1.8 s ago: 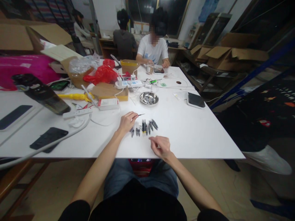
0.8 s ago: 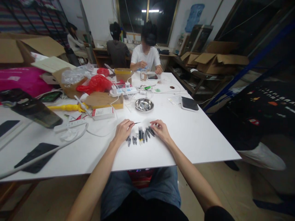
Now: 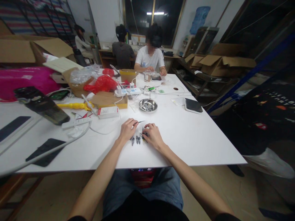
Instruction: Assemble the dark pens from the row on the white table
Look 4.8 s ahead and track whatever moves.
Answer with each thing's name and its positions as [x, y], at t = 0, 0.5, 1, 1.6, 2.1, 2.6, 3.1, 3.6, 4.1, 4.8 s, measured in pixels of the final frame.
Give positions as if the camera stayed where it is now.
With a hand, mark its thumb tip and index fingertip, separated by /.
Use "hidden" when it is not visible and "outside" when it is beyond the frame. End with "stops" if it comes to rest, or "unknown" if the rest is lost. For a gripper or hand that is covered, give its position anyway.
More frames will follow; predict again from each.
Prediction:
dark grey pen grip barrel: [155, 131] [155, 131] [155, 131] [155, 131] [155, 131] [155, 131] [155, 131] [155, 131] [155, 124] [151, 120]
left hand: [138, 123]/[139, 125] [138, 123]/[139, 124] [139, 123]/[139, 125] [140, 124]/[140, 125] [140, 124]/[140, 124] [142, 126]/[142, 126] [144, 127]/[144, 127] [140, 125]/[141, 125] stops
right hand: [143, 135]/[142, 133] [140, 133]/[140, 133] [148, 121]/[147, 122] [148, 123]/[147, 123] [148, 124]/[147, 124] [145, 125]/[146, 126] [145, 124]/[146, 130] [158, 132]/[158, 133] [159, 124]/[156, 125] [149, 121]/[148, 122]

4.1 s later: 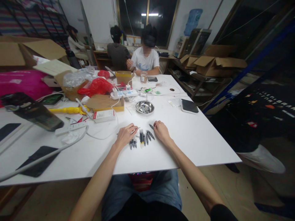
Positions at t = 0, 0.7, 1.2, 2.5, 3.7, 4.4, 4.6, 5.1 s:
thin black pen refill: [136, 129] [138, 126] [139, 126] hidden [140, 126] [141, 125] [140, 125] [143, 126]
dark grey pen grip barrel: [152, 127] [148, 123] [148, 123] [143, 127] [147, 127] [150, 125] stops
clear pen barrel with black clip: [130, 145] [130, 145] [130, 145] hidden [132, 126] [134, 123] stops
left hand: [137, 129]/[138, 129] [138, 128]/[139, 128] [138, 128]/[139, 128] [138, 135]/[142, 118] [138, 127]/[138, 126] [135, 125]/[136, 122] [136, 126]/[136, 125] [137, 127]/[138, 125]
right hand: [156, 127]/[154, 127] [146, 125]/[145, 125] [145, 125]/[144, 126] [142, 126]/[142, 130] [147, 126]/[145, 128] [148, 125]/[146, 125] [148, 125]/[146, 125] [149, 124]/[148, 128]

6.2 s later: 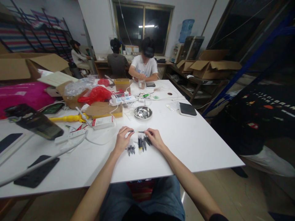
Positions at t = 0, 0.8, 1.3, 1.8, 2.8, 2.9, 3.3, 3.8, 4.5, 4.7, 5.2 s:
dark grey pen grip barrel: [147, 133] [146, 151] hidden hidden [147, 127] stops
clear pen barrel with black clip: [132, 132] [136, 143] hidden hidden [135, 129] [135, 129] [135, 129] [135, 129] hidden hidden hidden
thin black pen refill: hidden hidden hidden hidden [138, 142] [138, 142] [139, 141] [139, 141] [145, 121] [145, 122] [144, 125]
left hand: [133, 132]/[134, 132] [135, 134]/[136, 136] [134, 132]/[136, 131] [122, 132]/[123, 132] [126, 139]/[127, 136] [126, 139]/[127, 135] [128, 139]/[129, 136] [128, 138]/[129, 135] [140, 130]/[143, 128] [141, 132]/[144, 132] [141, 134]/[144, 133]
right hand: [145, 131]/[146, 136] [143, 131]/[144, 137] [143, 154]/[148, 156] [149, 148]/[150, 149] [139, 154]/[138, 131] [140, 157]/[138, 131] [140, 156]/[139, 130] [140, 156]/[138, 133] [139, 128]/[150, 114] [140, 128]/[149, 114] [139, 131]/[142, 123]

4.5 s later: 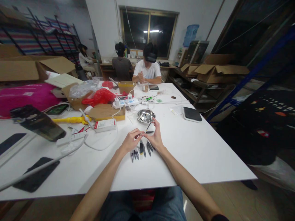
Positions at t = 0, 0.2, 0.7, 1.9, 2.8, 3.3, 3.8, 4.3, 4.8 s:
thin black pen refill: [149, 126] [149, 127] [147, 130] [144, 133] [138, 133] [138, 133] [140, 133] stops
left hand: [143, 135]/[146, 133] [144, 138]/[147, 137] [144, 139]/[147, 138] [141, 137]/[144, 135] [137, 134]/[138, 136] stops
right hand: [143, 132]/[154, 118] [143, 133]/[153, 119] [142, 136]/[145, 128] [145, 132]/[148, 128] [139, 147]/[139, 146] [138, 148]/[140, 147] [139, 146]/[140, 145] [140, 142]/[141, 144] [145, 136]/[145, 137]

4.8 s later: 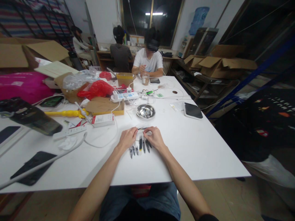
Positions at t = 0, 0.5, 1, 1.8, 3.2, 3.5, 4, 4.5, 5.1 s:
thin black pen refill: [140, 129] [140, 130] [141, 130] [139, 132] [138, 133] [134, 134] [134, 133] stops
dark grey pen grip barrel: hidden [151, 141] [151, 141] [151, 141] [151, 141] [151, 141] [154, 137] [153, 129] [148, 130]
left hand: [137, 131]/[138, 133] [138, 132]/[139, 133] [138, 132]/[139, 134] [137, 134]/[139, 136] [144, 135]/[145, 136] [139, 133]/[140, 134] stops
right hand: [144, 133]/[144, 134] [147, 129]/[146, 128] [147, 130]/[145, 129] [145, 132]/[143, 132] [146, 127]/[146, 134] [149, 144]/[149, 131] [151, 142]/[150, 134] [155, 122]/[151, 129] [150, 128]/[149, 130]

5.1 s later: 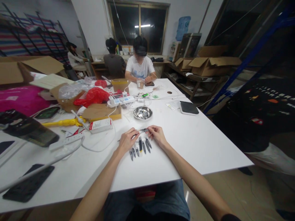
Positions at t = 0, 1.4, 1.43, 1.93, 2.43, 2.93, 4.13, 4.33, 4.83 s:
thin black pen refill: [135, 135] [138, 135] [139, 134] [140, 134] [140, 134] [141, 133] stops
left hand: [139, 134]/[140, 135] [138, 138]/[142, 125] [137, 138]/[142, 124] [138, 137]/[140, 123] unknown
right hand: [148, 128]/[147, 130] [143, 134]/[143, 132] [143, 134]/[143, 132] [143, 133]/[144, 134] [142, 134]/[141, 134] [146, 130]/[147, 137] [145, 132]/[144, 131] [146, 130]/[146, 135] [147, 129]/[148, 135]

